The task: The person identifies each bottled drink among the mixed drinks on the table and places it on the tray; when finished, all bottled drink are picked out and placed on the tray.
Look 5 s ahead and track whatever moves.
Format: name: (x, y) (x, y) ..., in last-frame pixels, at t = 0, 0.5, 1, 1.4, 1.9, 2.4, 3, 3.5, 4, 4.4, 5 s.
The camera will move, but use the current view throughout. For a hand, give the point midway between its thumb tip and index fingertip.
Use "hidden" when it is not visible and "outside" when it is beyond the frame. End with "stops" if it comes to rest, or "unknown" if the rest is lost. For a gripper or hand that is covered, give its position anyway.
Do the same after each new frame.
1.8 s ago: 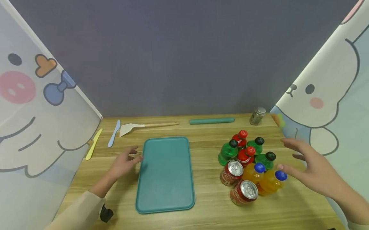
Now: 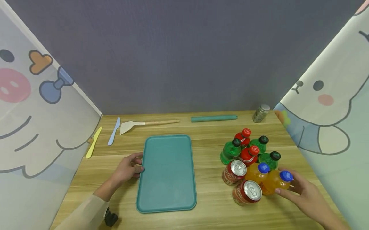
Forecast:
orange soda bottle with blue cap: (276, 182) (278, 182) (292, 176) (297, 165) (250, 147) (201, 128) (164, 125) (152, 134) stops
right hand: (282, 183) (286, 183) (302, 176) (310, 160) (261, 144) (203, 124) (161, 121) (147, 130) stops

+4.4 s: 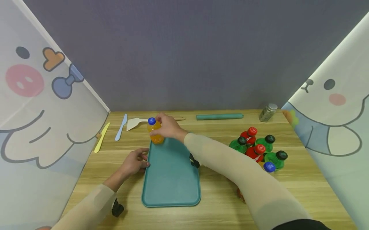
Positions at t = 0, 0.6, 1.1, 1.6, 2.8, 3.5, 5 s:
green soda bottle with black cap: (275, 160) (275, 160) (275, 160) (275, 160) (275, 160) (275, 161) (286, 157)
right hand: (150, 127) (152, 127) (170, 118) (229, 121) (289, 161) (281, 164) (298, 158)

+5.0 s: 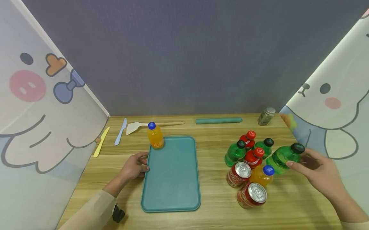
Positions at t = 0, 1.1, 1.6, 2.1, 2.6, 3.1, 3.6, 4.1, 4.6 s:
green soda bottle with black cap: (284, 158) (242, 118) (198, 113) (175, 118) (171, 128) (170, 133) (170, 135) stops
right hand: (296, 160) (250, 114) (199, 105) (173, 112) (169, 123) (167, 128) (167, 131) (169, 133) (180, 125)

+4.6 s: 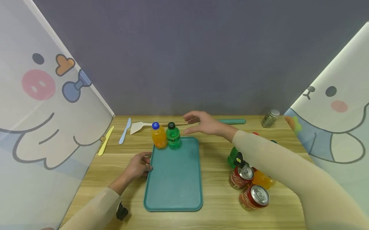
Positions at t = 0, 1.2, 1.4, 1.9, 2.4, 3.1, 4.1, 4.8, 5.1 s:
green soda bottle with black cap: (267, 149) (267, 149) (267, 149) (267, 149) (267, 150) (268, 150) (280, 142) (280, 118) (264, 113)
right hand: (183, 125) (272, 133) (277, 138) (278, 149) (272, 154) (273, 153) (291, 141) (291, 115) (273, 108)

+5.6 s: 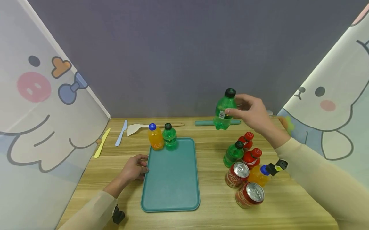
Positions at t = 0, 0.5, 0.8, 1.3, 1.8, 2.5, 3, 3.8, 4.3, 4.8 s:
green soda bottle with black cap: (225, 111) (203, 115) (194, 119) (184, 128) (183, 132) (183, 136) stops
right hand: (229, 104) (205, 108) (194, 113) (183, 123) (182, 129) (183, 133) (184, 133) (207, 123) (250, 131) (271, 158)

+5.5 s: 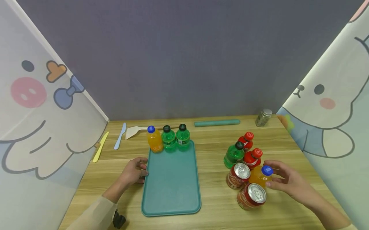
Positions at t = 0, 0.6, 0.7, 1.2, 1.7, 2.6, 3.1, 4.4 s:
orange soda bottle with blue cap: (260, 176) (261, 176) (261, 177) (261, 175) (262, 173) (274, 164) (281, 152) (202, 132)
right hand: (270, 176) (267, 177) (267, 178) (268, 178) (270, 176) (288, 163) (298, 148) (208, 120)

